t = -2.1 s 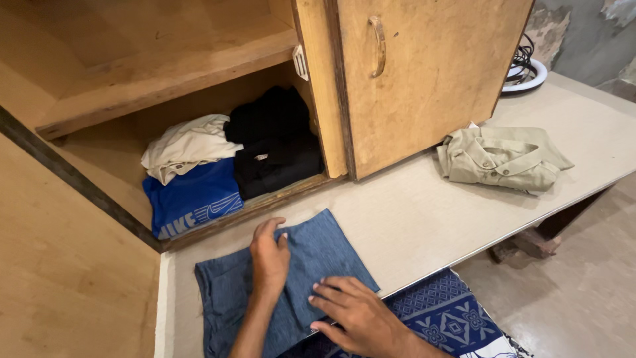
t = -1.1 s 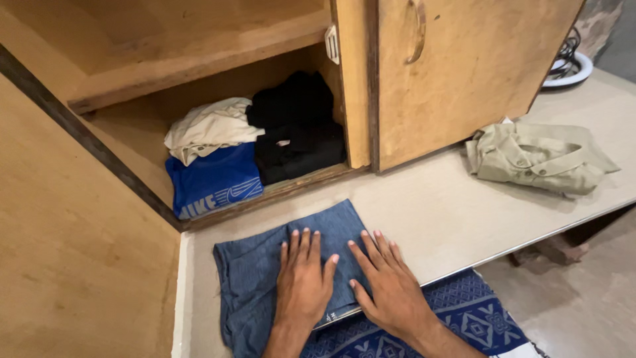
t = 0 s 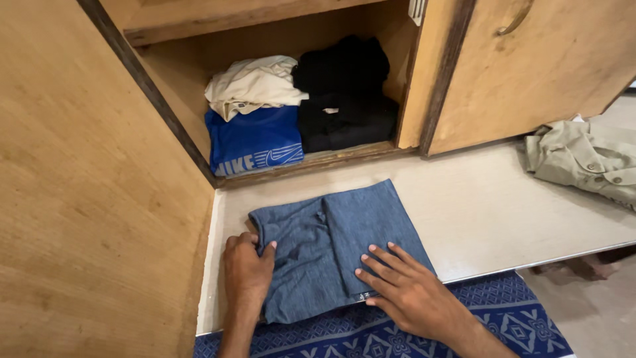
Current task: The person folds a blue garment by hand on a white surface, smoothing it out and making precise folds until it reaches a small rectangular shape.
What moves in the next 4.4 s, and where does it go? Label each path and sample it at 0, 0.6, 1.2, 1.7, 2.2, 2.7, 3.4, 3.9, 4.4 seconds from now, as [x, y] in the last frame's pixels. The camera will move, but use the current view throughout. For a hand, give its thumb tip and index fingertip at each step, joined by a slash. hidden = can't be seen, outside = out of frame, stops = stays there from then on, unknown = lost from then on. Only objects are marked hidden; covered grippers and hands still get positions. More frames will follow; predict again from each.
heathered slate-blue T-shirt: [333, 251] [332, 255] [363, 250] [376, 251] [376, 252] [380, 248] [383, 252] stops
left hand: [273, 243]/[256, 238] [276, 255]/[260, 232] [287, 244]/[275, 229] [312, 284]/[307, 278] [326, 241]/[321, 244] [334, 214]/[326, 218] [325, 240]/[316, 234] [311, 266]/[304, 274] [338, 290]/[331, 253]
right hand: [367, 304]/[357, 274] [368, 303]/[359, 284] [424, 255]/[414, 246] [441, 236]/[423, 224] [420, 247]/[414, 230] [418, 242]/[416, 235] [437, 239]/[434, 232] [436, 311]/[467, 310] [420, 279]/[450, 296]

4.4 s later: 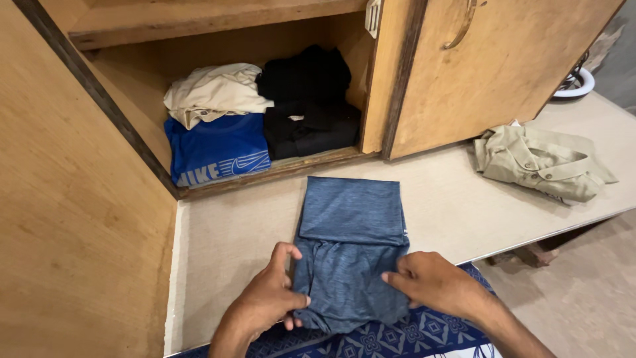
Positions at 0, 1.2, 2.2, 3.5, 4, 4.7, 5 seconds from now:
left hand: [307, 298]/[299, 262] [324, 273]/[324, 257] [325, 312]/[324, 308] [318, 238]/[292, 209] [302, 236]/[288, 211] stops
right hand: [386, 280]/[414, 294] [392, 282]/[360, 257] [390, 292]/[389, 283] [385, 206]/[388, 201] [381, 217]/[384, 208] [394, 206]/[405, 204] [391, 217]/[399, 215]

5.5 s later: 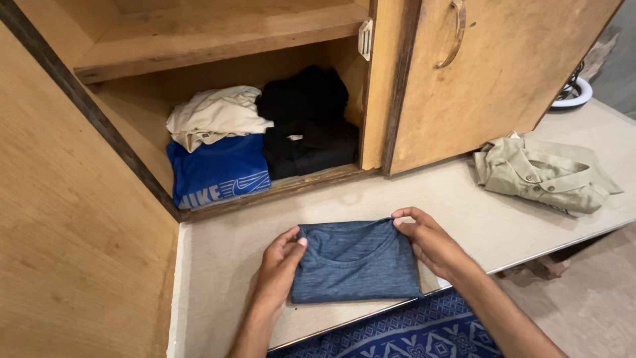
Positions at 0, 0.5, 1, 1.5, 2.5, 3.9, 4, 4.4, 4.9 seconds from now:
heathered slate-blue T-shirt: [355, 262] [356, 260] [357, 260] [348, 260] [356, 263] [354, 265] [353, 265] [356, 264] [372, 266]
left hand: [303, 244]/[300, 230] [305, 245]/[300, 228] [305, 243]/[304, 227] [309, 244]/[301, 232] [317, 256]/[304, 249] [313, 258]/[301, 232] [311, 259]/[301, 233] [310, 259]/[289, 226] [368, 237]/[364, 234]
right hand: [396, 224]/[391, 219] [389, 226]/[390, 217] [393, 222]/[393, 218] [360, 246]/[359, 228] [378, 243]/[400, 227] [387, 230]/[399, 214] [394, 221]/[394, 213] [396, 220]/[391, 219] [398, 219]/[394, 223]

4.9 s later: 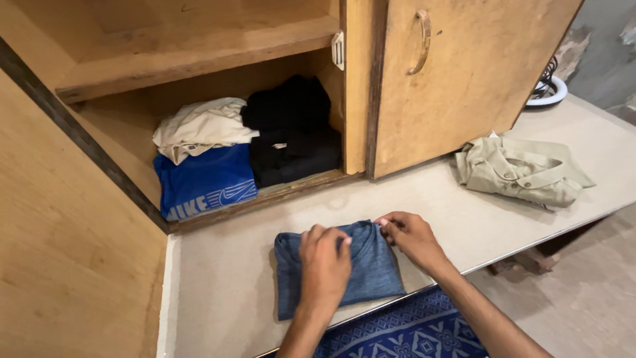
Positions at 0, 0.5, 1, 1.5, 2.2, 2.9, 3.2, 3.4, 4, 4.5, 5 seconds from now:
heathered slate-blue T-shirt: [356, 268] [346, 269] [344, 269] [348, 268] [333, 270] [327, 270] [327, 270] [328, 270] [326, 271] [335, 267] [333, 270]
left hand: [350, 240]/[346, 238] [370, 222]/[367, 225] [368, 222]/[362, 224] [309, 241]/[315, 234] [279, 259]/[276, 246] [279, 256]/[274, 242] [292, 265]/[273, 242] [292, 266]/[273, 245] [291, 264]/[271, 243] [295, 270]/[275, 262] [289, 267]/[280, 264]
right hand: [379, 221]/[377, 225] [383, 221]/[378, 228] [385, 222]/[382, 220] [373, 226]/[372, 220] [362, 245]/[360, 239] [347, 264]/[352, 258] [345, 274]/[349, 265] [345, 272]/[348, 263] [344, 273]/[347, 259] [364, 245]/[385, 234] [359, 253]/[373, 237]

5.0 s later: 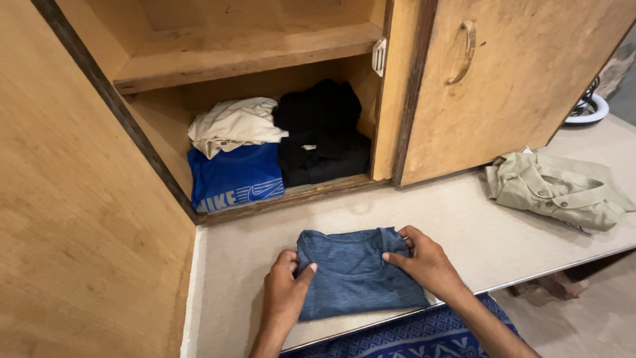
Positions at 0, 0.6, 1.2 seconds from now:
heathered slate-blue T-shirt: [358, 273] [348, 272] [340, 271]
left hand: [315, 267]/[305, 263] [300, 264]/[282, 246] [298, 269]/[280, 245]
right hand: [385, 259]/[399, 245] [386, 244]/[397, 225] [365, 290]/[366, 264]

